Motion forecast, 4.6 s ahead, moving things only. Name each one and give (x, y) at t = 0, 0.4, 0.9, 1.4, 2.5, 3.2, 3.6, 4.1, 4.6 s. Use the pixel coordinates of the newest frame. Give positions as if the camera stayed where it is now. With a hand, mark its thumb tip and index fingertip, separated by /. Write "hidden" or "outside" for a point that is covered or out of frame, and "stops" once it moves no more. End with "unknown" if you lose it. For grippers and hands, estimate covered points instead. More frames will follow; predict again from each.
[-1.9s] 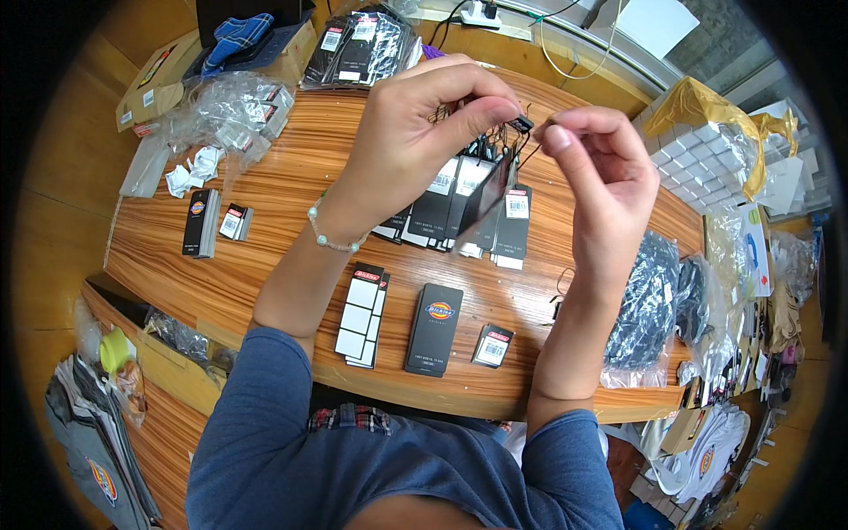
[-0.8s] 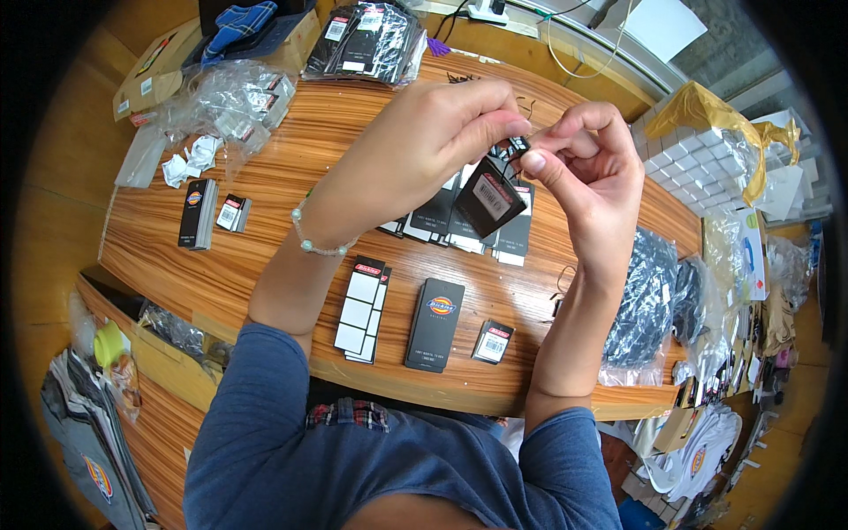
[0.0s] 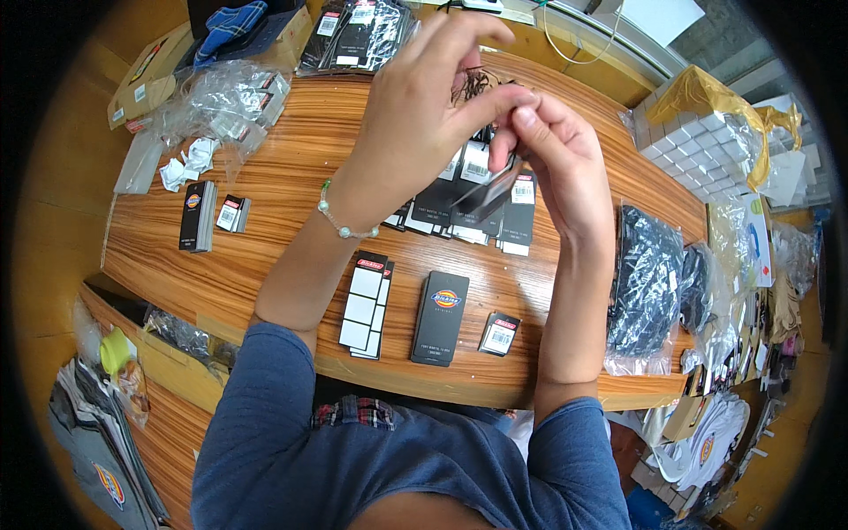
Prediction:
black hang tag set with cord: (488, 193) (564, 190) (560, 163) (561, 198) (521, 206) stops
left hand: (512, 86)/(501, 45) (558, 168)/(560, 113) (525, 116)/(540, 109) (550, 161)/(552, 144) (540, 150)/(538, 127) (536, 104)/(537, 103) (525, 88)/(524, 76) (500, 98)/(487, 53) (361, 152)/(355, 91)
right hand: (519, 109)/(494, 118) (611, 92)/(590, 81) (604, 86)/(587, 74) (609, 98)/(600, 87) (544, 106)/(534, 103) (559, 106)/(551, 102) (534, 146)/(531, 148) (544, 152)/(558, 153) (523, 198)/(547, 173)

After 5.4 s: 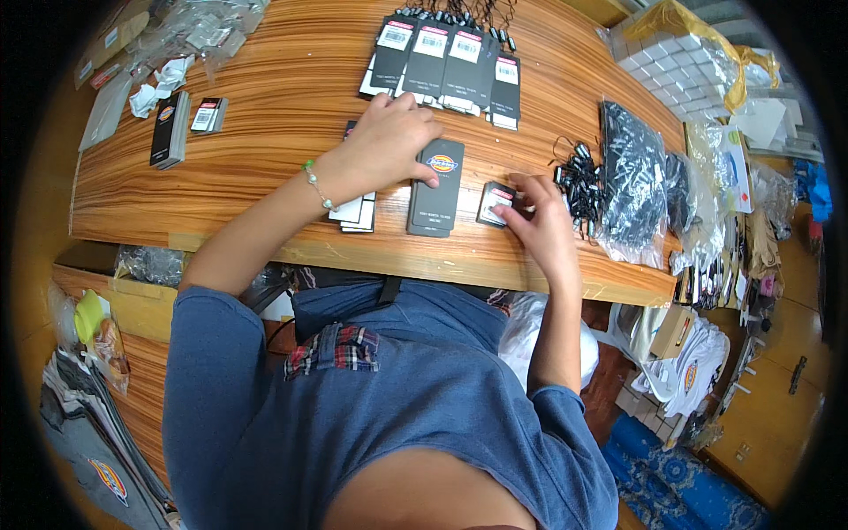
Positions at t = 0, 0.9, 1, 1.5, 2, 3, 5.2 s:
black Dickies hang tag: (436, 189) (476, 216) (473, 208) (498, 225) (496, 232) (589, 196) (527, 136)
small barcode tag: (497, 204) (487, 202) (477, 188) (501, 203) (499, 213) (596, 192) (538, 128)
black cord with plastic seal: hidden hidden hidden (558, 207) (590, 215) (602, 206) (530, 177)
left hand: (428, 182)/(433, 137) (468, 198)/(476, 177) (462, 188)/(469, 166) (488, 203)/(493, 188) (490, 212)/(498, 204) (583, 184)/(585, 185) (530, 128)/(529, 108)
right hand: (501, 209)/(515, 185) (488, 208)/(515, 177) (536, 204)/(544, 196) (561, 212)/(567, 207) (582, 208)/(589, 206) (610, 169)/(607, 157) (549, 135)/(550, 129)

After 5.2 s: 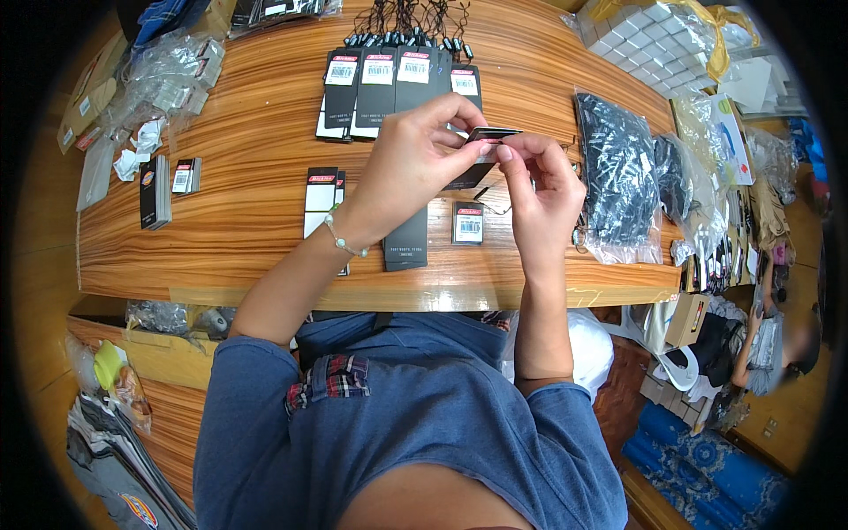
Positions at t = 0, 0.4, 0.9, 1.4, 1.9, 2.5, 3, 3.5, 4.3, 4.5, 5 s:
black Dickies hang tag: (478, 159) (485, 162) (505, 147) (508, 155) (500, 157) (498, 167) (462, 124) (496, 173) (454, 129) (436, 103) (476, 102)
small barcode tag: (486, 148) (496, 149) hidden hidden hidden hidden hidden (502, 161) (465, 125) hidden hidden
black cord with plastic seal: (492, 200) (499, 192) (498, 200) (490, 193) (481, 186) (479, 193) (503, 160) (536, 115) (468, 135) (441, 110) (479, 75)
long tag with white panels: (319, 201) (319, 201) (319, 201) (319, 201) (319, 201) (319, 201) (319, 201) (319, 201) (307, 181) (351, 71) (445, 23)
left hand: (483, 148)/(478, 126) (494, 152)/(488, 131) (499, 163)/(499, 146) (497, 178)/(505, 160) (483, 168)/(493, 153) (485, 178)/(496, 166) (485, 199)/(499, 192) (478, 154)/(483, 102) (318, 162)/(320, 127) (359, 46)/(361, 14) (453, 26)/outside
right hand: (505, 151)/(506, 143) (514, 147)/(525, 147) (517, 153)/(528, 154) (519, 161)/(533, 159) (504, 166)/(513, 139) (503, 169)/(502, 147) (525, 162)/(518, 162) (636, 72)/(620, 50) (502, 11)/outside (443, 35)/outside (479, 25)/outside

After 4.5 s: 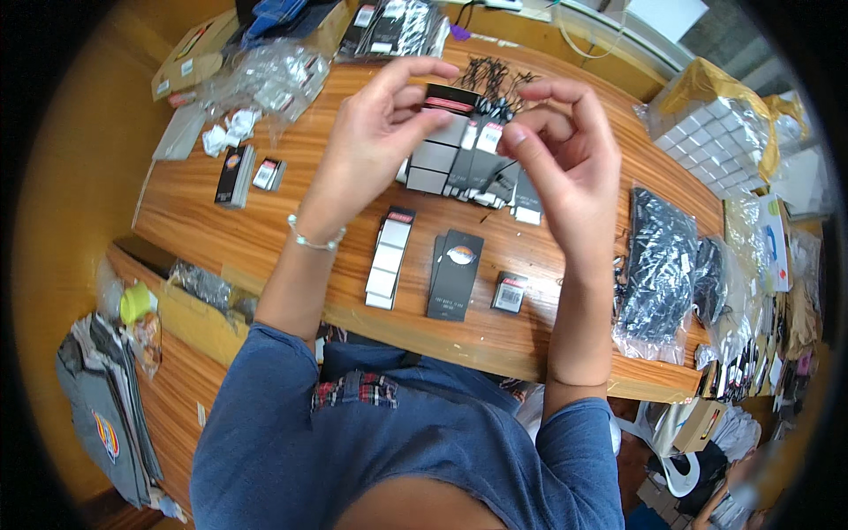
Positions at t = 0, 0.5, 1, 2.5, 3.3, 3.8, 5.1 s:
black Dickies hang tag: (501, 185) (534, 190) (496, 181) (523, 143) (511, 144) (535, 135) (506, 162)
small barcode tag: hidden hidden hidden hidden (520, 130) (536, 123) hidden
black cord with plastic seal: (504, 192) (542, 166) (523, 162) (575, 107) (579, 112) (564, 122) (514, 97)
long tag with white panels: (439, 140) (521, 116) (511, 101) (467, 86) hidden hidden hidden
left hand: (449, 117)/(455, 87) (528, 117)/(529, 89) (521, 122)/(524, 95) (510, 120)/(524, 109) (532, 142)/(528, 110) (512, 104)/(511, 89) (503, 78)/(504, 58)
right hand: (518, 127)/(527, 94) (550, 119)/(575, 90) (546, 110)/(574, 85) (655, 100)/(641, 91) (661, 103)/(647, 84) (625, 98)/(619, 73) (531, 115)/(538, 88)

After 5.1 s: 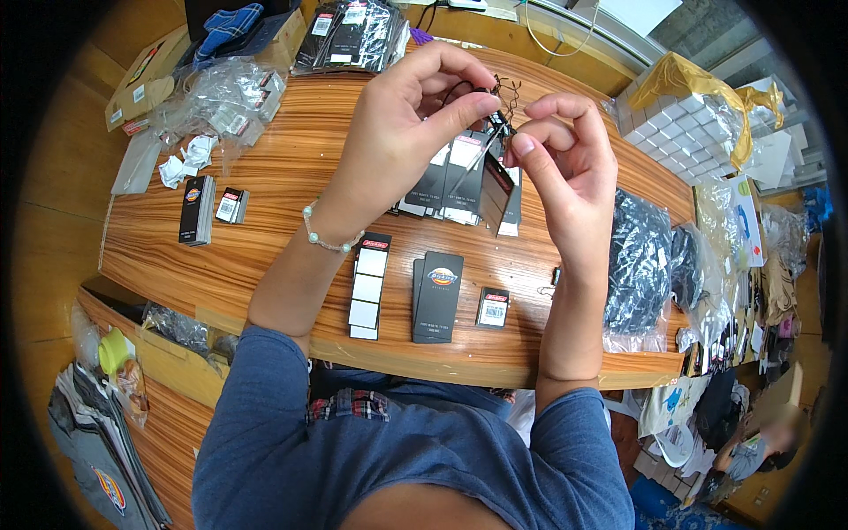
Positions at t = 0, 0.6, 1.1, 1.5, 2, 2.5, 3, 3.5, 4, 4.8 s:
black Dickies hang tag: (494, 193) (474, 191) (488, 192) (469, 186) (452, 176) (477, 178) (482, 184) (534, 129) (519, 178) (507, 186)
small barcode tag: hidden hidden hidden (472, 176) (457, 166) (496, 153) (499, 158) (545, 103) (518, 158) (508, 168)
black cord with plastic seal: (501, 122) (503, 124) (508, 137) (507, 141) (520, 117) (566, 113) (554, 112) (532, 112) (518, 112) (513, 125)
long tag with white panels: hidden hidden hidden hidden (460, 210) (445, 228) (426, 217) (499, 166) (509, 212) hidden
left hand: (491, 102)/(490, 77) (490, 103)/(497, 86) (494, 123)/(502, 112) (498, 128)/(504, 118) (503, 116)/(505, 69) (515, 159)/(526, 115) (513, 164)/(525, 131) (551, 89)/(559, 67) (537, 83)/(542, 89) (515, 69)/(503, 61)
right hand: (519, 141)/(526, 110) (518, 142)/(526, 114) (522, 146)/(530, 115) (512, 147)/(520, 121) (506, 133)/(492, 133) (583, 104)/(557, 110) (565, 95)/(539, 104) (542, 110)/(556, 80) (520, 164)/(523, 136) (517, 161)/(529, 138)

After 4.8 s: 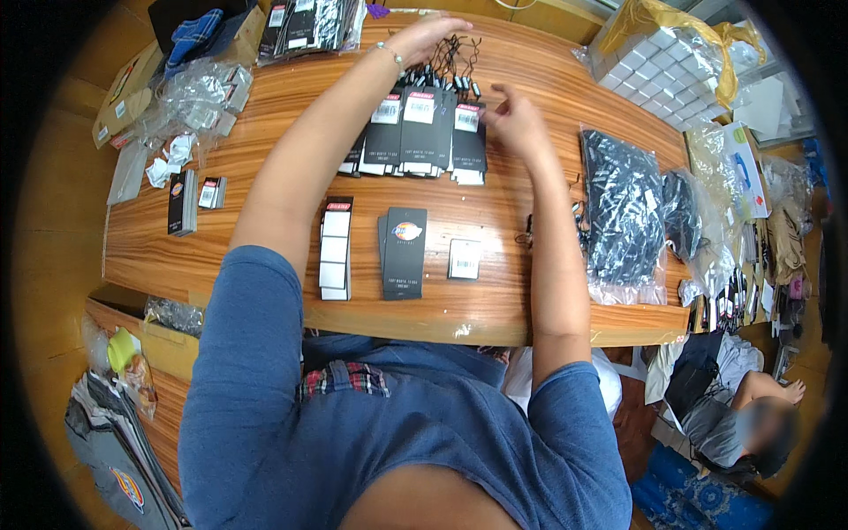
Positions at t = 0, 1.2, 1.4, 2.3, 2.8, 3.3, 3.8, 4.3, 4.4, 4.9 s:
black Dickies hang tag: (404, 253) (406, 259) (439, 229) (301, 120) (306, 118) (310, 116) (311, 116) (320, 112) (315, 112) (465, 231)
small barcode tag: (464, 258) (467, 258) (454, 215) (295, 103) (301, 102) (304, 99) (304, 99) (314, 93) (312, 93) (481, 215)
left hand: (467, 25)/(458, 21) (409, 242)/(411, 217) (435, 216)/(440, 183) (288, 109)/(296, 91) (293, 106)/(301, 90) (296, 102)/(303, 87) (297, 102)/(304, 87) (305, 99)/(310, 81) (302, 98)/(308, 80) (469, 212)/(490, 182)
right hand: (480, 113)/(491, 90) (473, 252)/(481, 235) (463, 216)/(481, 188) (489, 53)/(472, 47) (479, 48)/(463, 42) (469, 46)/(458, 44) (461, 46)/(449, 44) (494, 73)/(483, 69) (526, 140)/(519, 134) (493, 222)/(513, 191)

